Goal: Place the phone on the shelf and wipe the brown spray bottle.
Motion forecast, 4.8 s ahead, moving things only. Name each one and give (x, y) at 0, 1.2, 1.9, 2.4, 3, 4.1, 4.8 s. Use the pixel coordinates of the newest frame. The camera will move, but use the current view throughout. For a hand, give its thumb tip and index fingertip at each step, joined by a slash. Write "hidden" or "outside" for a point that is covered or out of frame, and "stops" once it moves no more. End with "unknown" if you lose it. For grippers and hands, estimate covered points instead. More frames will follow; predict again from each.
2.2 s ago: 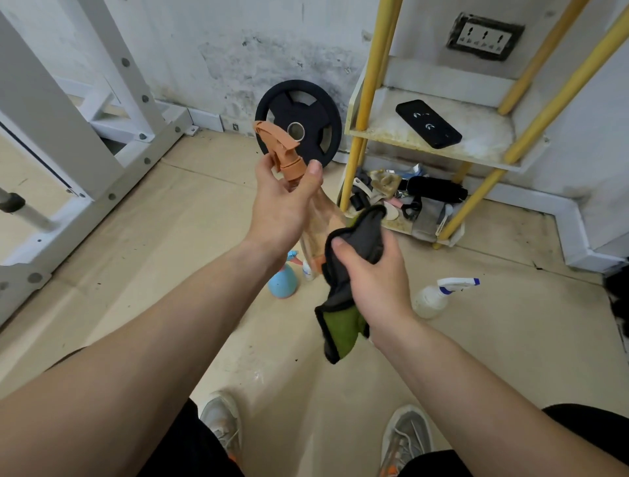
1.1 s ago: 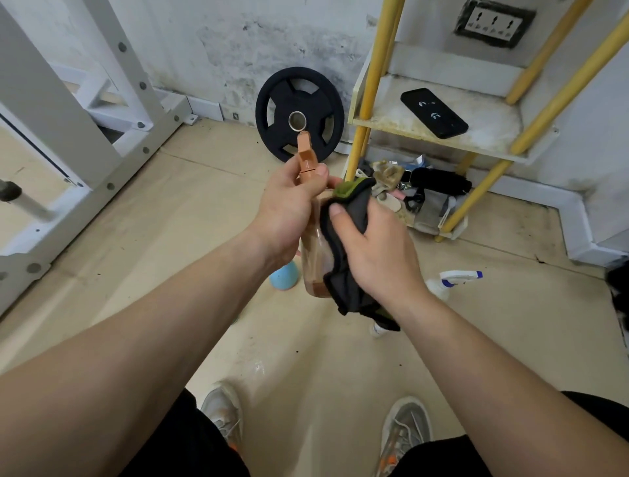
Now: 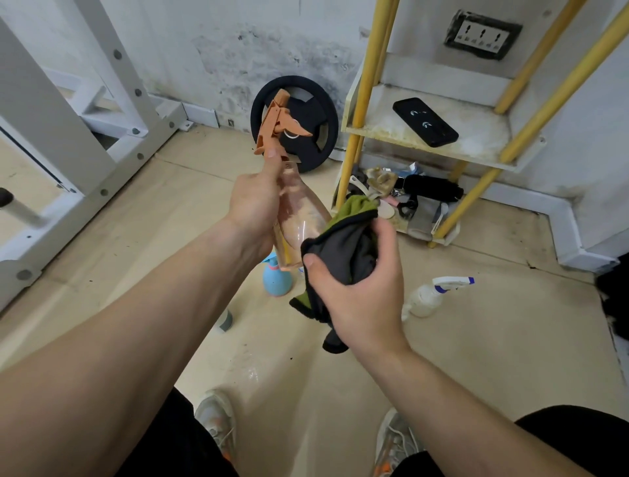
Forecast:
translucent brown spray bottle: (294, 202) (334, 236) (324, 228) (321, 234) (319, 228) (309, 214) (329, 240)
dark grey and green cloth: (342, 258) (354, 287) (355, 273) (347, 275) (339, 284) (339, 305) (345, 271)
left hand: (278, 147)/(295, 177) (346, 191)/(354, 201) (328, 183)/(348, 194) (323, 186)/(342, 205) (324, 181)/(342, 200) (295, 162)/(316, 178) (327, 204)/(357, 192)
right hand: (308, 256)/(348, 221) (367, 200)/(346, 234) (354, 191)/(345, 206) (345, 213)/(355, 190) (341, 209)/(334, 214) (348, 225)/(333, 238) (355, 209)/(354, 229)

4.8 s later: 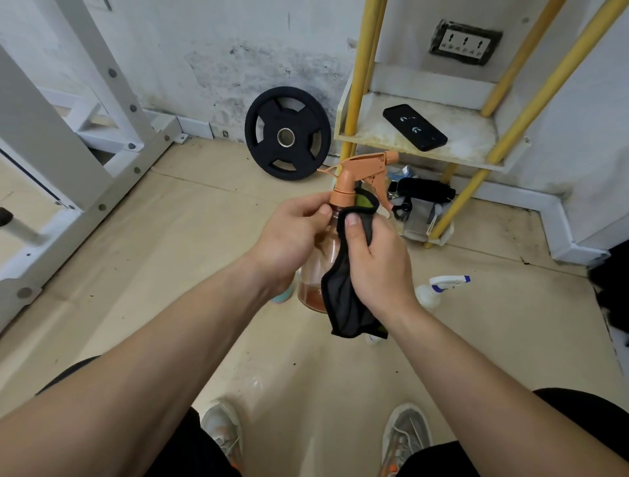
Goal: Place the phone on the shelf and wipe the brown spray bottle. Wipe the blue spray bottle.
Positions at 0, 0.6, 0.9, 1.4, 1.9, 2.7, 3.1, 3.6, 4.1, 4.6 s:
translucent brown spray bottle: (327, 246) (333, 234) (347, 208) (318, 237) (318, 262) (324, 289) (278, 293) (262, 358) (237, 347) hidden
dark grey and green cloth: (344, 275) (338, 274) (346, 271) (354, 267) (368, 258) (367, 337) (358, 354) (312, 401) (305, 387) (313, 377)
left hand: (324, 212)/(351, 199) (352, 227)/(339, 201) (352, 217)/(361, 190) (319, 183)/(329, 180) (310, 214)/(321, 214) (317, 222)/(333, 218) (254, 248)/(259, 248) (245, 333)/(251, 333) (221, 341)/(224, 337) (236, 318)/(233, 301)
right hand: (351, 215)/(351, 234) (352, 219)/(352, 210) (360, 212)/(358, 211) (362, 207)/(351, 227) (373, 206)/(354, 216) (338, 271)/(340, 297) (332, 291)/(339, 316) (297, 340)/(298, 360) (296, 336)/(297, 355) (307, 323)/(306, 342)

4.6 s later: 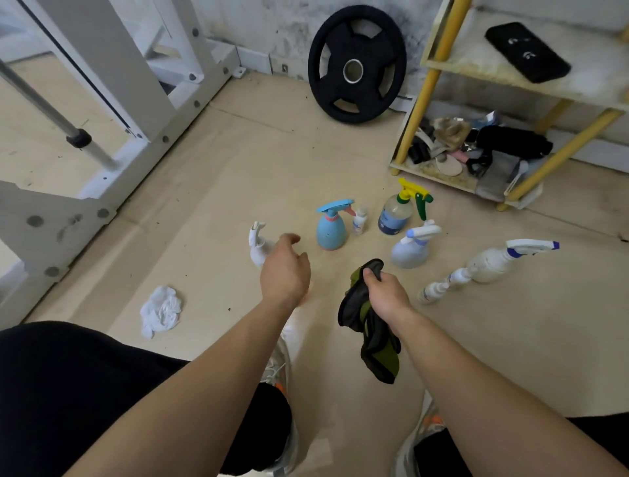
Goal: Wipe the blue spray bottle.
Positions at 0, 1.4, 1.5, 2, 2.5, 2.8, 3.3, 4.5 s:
blue and pink spray bottle: (332, 227) (365, 184) (383, 186) (428, 164) (420, 162) (422, 161) (425, 221) (417, 191)
dark grey and green cloth: (369, 322) (468, 235) (500, 214) (460, 169) (456, 174) (464, 193) (482, 189) (455, 180)
left hand: (297, 253)/(293, 237) (387, 141)/(376, 136) (409, 139)/(400, 133) (436, 172)/(438, 167) (436, 165)/(439, 162) (450, 168)/(443, 161) (453, 179)/(457, 153) (426, 157)/(431, 123)
right hand: (367, 268)/(363, 288) (499, 147)/(465, 174) (547, 112)/(502, 142) (465, 146)/(463, 125) (458, 144)/(458, 130) (474, 138)/(475, 125) (509, 110)/(504, 114) (450, 158)/(443, 135)

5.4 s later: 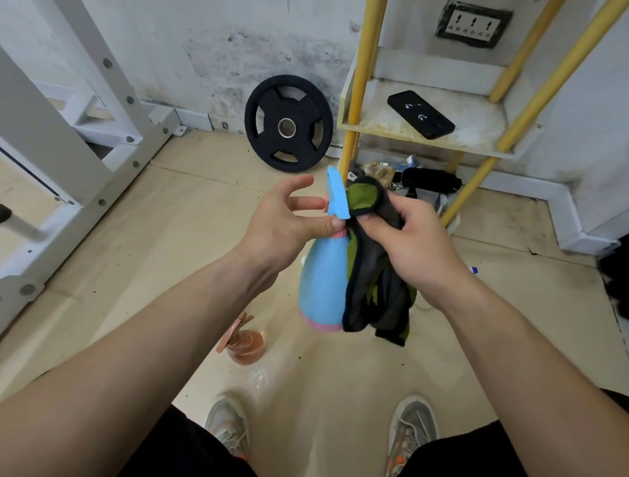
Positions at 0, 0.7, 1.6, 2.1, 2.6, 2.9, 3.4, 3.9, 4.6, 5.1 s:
blue and pink spray bottle: (327, 264) (335, 247) (330, 262) (332, 256) (326, 250) (330, 265) (308, 240) (331, 256) (334, 259) (336, 265)
dark grey and green cloth: (374, 266) (382, 237) (374, 251) (367, 249) (408, 262) (340, 230) (325, 264) (376, 271) (384, 267) (384, 265)
left hand: (347, 226)/(311, 181) (323, 198)/(330, 202) (356, 222)/(379, 201) (338, 198)/(351, 222) (290, 174)/(313, 183) (308, 186)/(331, 197) (270, 185)/(296, 192) (327, 214)/(342, 214) (340, 206)/(355, 197) (330, 221)/(343, 222)
right hand: (358, 210)/(353, 217) (391, 177)/(383, 183) (392, 178)/(387, 175) (360, 186)/(359, 196) (381, 202)/(386, 220) (333, 238)/(334, 213) (326, 265)/(316, 247) (351, 220)/(354, 217) (358, 213)/(360, 203) (353, 217)/(352, 215)

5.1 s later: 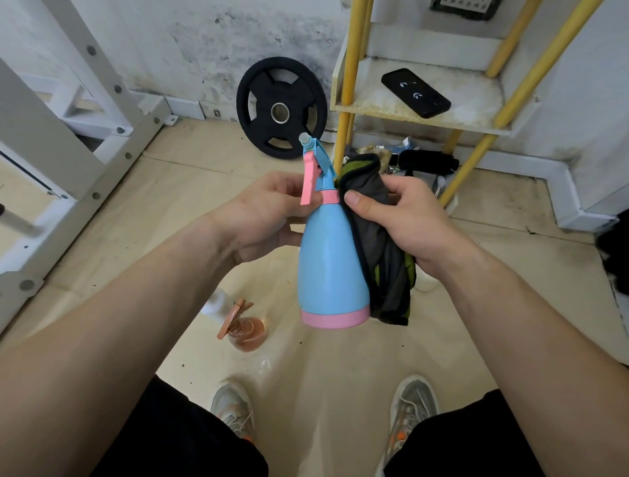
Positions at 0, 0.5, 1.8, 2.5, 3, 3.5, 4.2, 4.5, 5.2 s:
blue and pink spray bottle: (331, 246) (321, 241) (316, 230) (299, 212) (327, 234) (328, 250) (314, 230) (320, 222) (315, 189)
dark grey and green cloth: (379, 244) (353, 230) (364, 256) (356, 271) (366, 249) (368, 249) (320, 255) (374, 257) (381, 206)
left hand: (324, 202)/(337, 201) (311, 193)/(317, 198) (314, 177)/(324, 193) (282, 165)/(289, 172) (317, 187)/(332, 189) (335, 199)/(336, 197) (317, 199)/(319, 197) (307, 182)/(311, 180) (302, 163)/(310, 174)
right hand: (346, 197)/(346, 195) (331, 208)/(359, 227) (329, 206)/(336, 202) (340, 210)/(341, 216) (344, 200)/(341, 196) (340, 188)/(343, 190) (333, 253)/(310, 239) (346, 209)/(344, 204) (389, 177)/(376, 180)

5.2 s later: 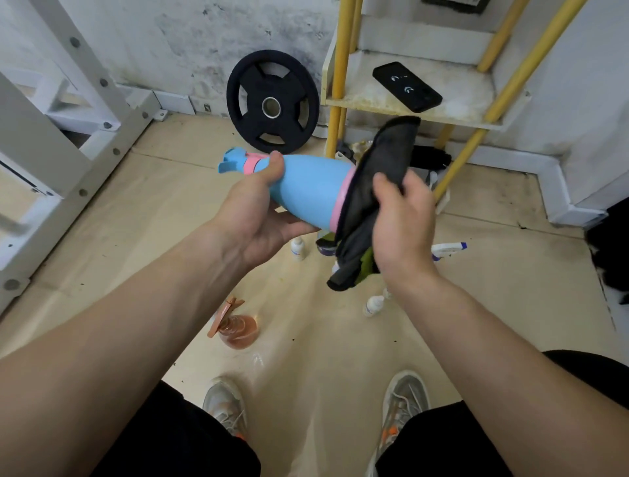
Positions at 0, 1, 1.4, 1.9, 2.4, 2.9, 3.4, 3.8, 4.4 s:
blue and pink spray bottle: (303, 185) (292, 170) (282, 166) (293, 164) (301, 186) (316, 213) (316, 196) (325, 171) (328, 184)
dark grey and green cloth: (369, 202) (356, 211) (333, 183) (346, 229) (341, 212) (349, 212) (358, 221) (361, 235) (363, 227)
left hand: (289, 157)/(298, 169) (274, 146)/(288, 155) (274, 142)/(285, 151) (268, 139)/(286, 149) (306, 149)/(310, 165) (316, 169)/(327, 194) (325, 189)/(321, 177) (298, 158)/(314, 153) (336, 196)/(334, 171)
right hand: (376, 172)/(364, 175) (352, 184)/(341, 190) (350, 177)/(346, 135) (356, 183)/(344, 195) (337, 182)/(333, 172) (344, 176)/(339, 168) (356, 173)/(343, 181) (367, 167)/(354, 173) (365, 163)/(353, 173)

